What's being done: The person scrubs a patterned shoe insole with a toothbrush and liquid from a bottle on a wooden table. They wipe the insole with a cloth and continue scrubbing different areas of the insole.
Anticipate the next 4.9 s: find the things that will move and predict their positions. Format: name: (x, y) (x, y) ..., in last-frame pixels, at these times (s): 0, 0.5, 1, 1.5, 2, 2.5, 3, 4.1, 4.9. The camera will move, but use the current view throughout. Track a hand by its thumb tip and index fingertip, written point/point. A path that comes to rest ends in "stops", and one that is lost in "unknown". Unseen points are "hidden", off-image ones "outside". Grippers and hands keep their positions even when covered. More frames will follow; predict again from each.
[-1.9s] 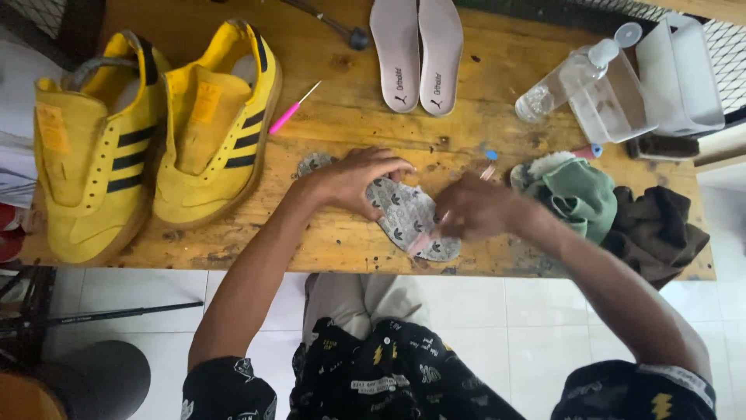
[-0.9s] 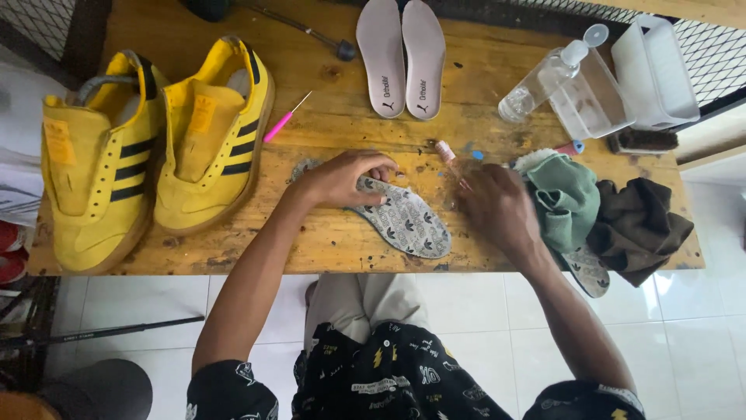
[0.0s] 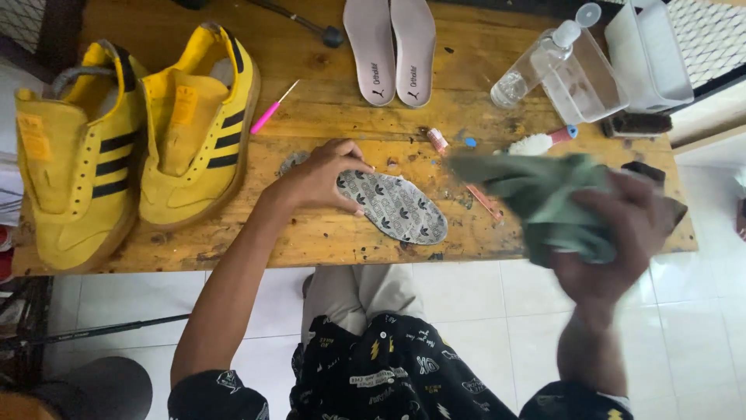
pink toothbrush: (466, 178) (466, 178) (466, 178) (466, 178) (466, 178) (466, 178) (466, 178) (451, 177) (606, 92)
green cloth: (557, 204) (371, 188) (375, 207) (400, 255) (487, 206) (487, 202) (607, 158) (577, 155) (577, 155)
right hand: (543, 225)/(579, 194) (374, 210)/(370, 182) (385, 230)/(374, 214) (404, 263)/(401, 266) (509, 198)/(509, 199) (507, 184)/(501, 169) (635, 160)/(640, 163) (462, 198)/(461, 191) (619, 112)/(617, 99)

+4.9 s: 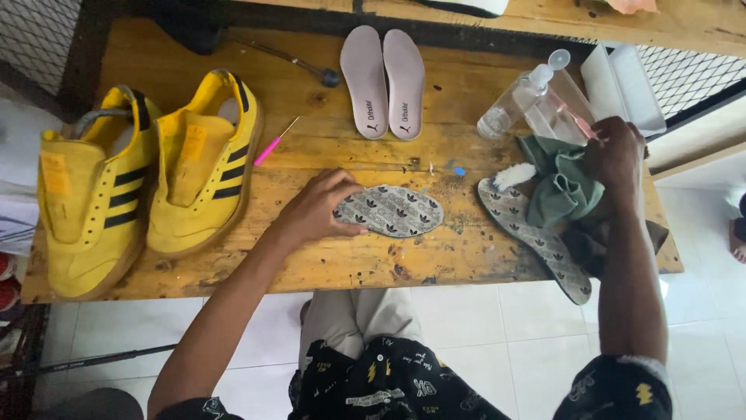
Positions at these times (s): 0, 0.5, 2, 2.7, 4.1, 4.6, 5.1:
pink toothbrush: (580, 124) (571, 133) (433, 207) (423, 209) (417, 217) stops
left hand: (364, 233)/(364, 192) (364, 231)/(364, 191) (378, 231)/(381, 194) stops
right hand: (598, 140)/(596, 128) (593, 136)/(581, 129) (456, 222)/(448, 220) (439, 223)/(431, 224) (433, 231)/(422, 227) (433, 228)/(422, 225) (439, 230)/(420, 230)

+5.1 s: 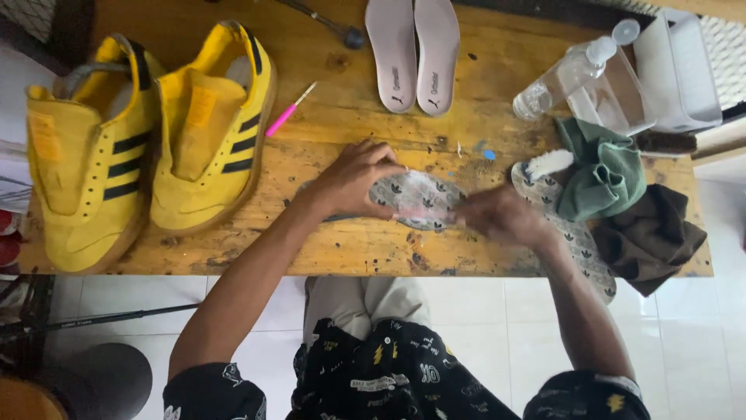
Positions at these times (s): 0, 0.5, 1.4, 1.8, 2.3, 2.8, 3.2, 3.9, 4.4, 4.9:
pink toothbrush: (455, 213) (471, 196) (470, 195) (471, 193) (473, 195) (475, 193) (476, 195) (477, 196) (458, 219) (456, 204)
left hand: (397, 216)/(403, 173) (406, 222)/(406, 175) (404, 223)/(405, 212) (396, 240)/(398, 218) (420, 234)/(430, 173) (414, 220)/(414, 152) (395, 147)/(391, 119) (398, 170)/(391, 168) (397, 216)/(395, 185) (396, 217)/(402, 174)
right hand: (463, 217)/(443, 216) (473, 207)/(472, 203) (474, 203)/(473, 198) (473, 202)/(474, 200) (456, 227)/(480, 215) (455, 224)/(477, 209) (456, 225)/(475, 208) (484, 212)/(477, 198) (464, 224)/(443, 218) (463, 215)/(449, 218)

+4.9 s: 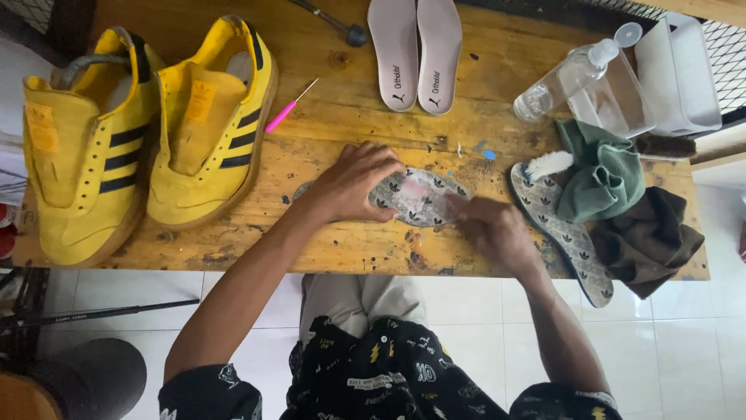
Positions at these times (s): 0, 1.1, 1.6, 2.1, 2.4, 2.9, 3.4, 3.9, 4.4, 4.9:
pink toothbrush: (455, 204) (458, 217) (462, 207) (462, 199) (450, 174) (447, 225) (451, 167) (446, 184) (461, 174) (472, 187)
left hand: (394, 217)/(401, 173) (385, 219)/(407, 163) (383, 218)/(406, 163) (382, 219)/(406, 162) (383, 218)/(405, 154) (380, 220)/(405, 154) (381, 221)/(404, 151) (381, 222)/(410, 145) stops
right hand: (462, 215)/(448, 218) (468, 229)/(457, 237) (472, 224)/(462, 222) (472, 202)/(446, 201) (454, 177)/(437, 167) (454, 219)/(439, 219) (449, 177)/(440, 170) (446, 185)/(429, 179) (461, 180)/(452, 177) (473, 188)/(462, 188)

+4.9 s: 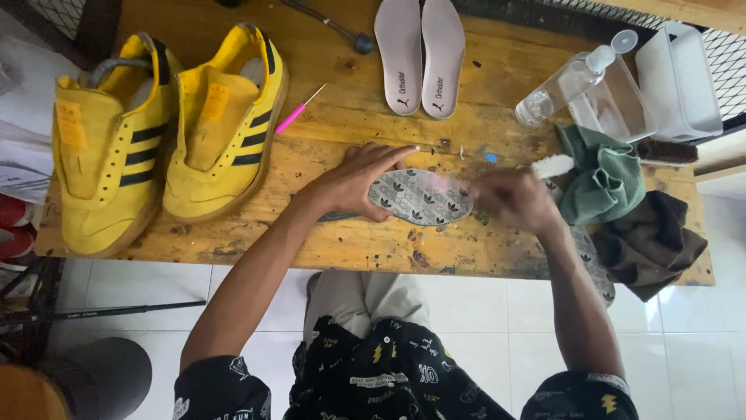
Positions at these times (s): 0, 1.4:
grey patterned insole: (386, 194) (397, 153)
left hand: (386, 220)/(415, 148) (396, 178)/(403, 126)

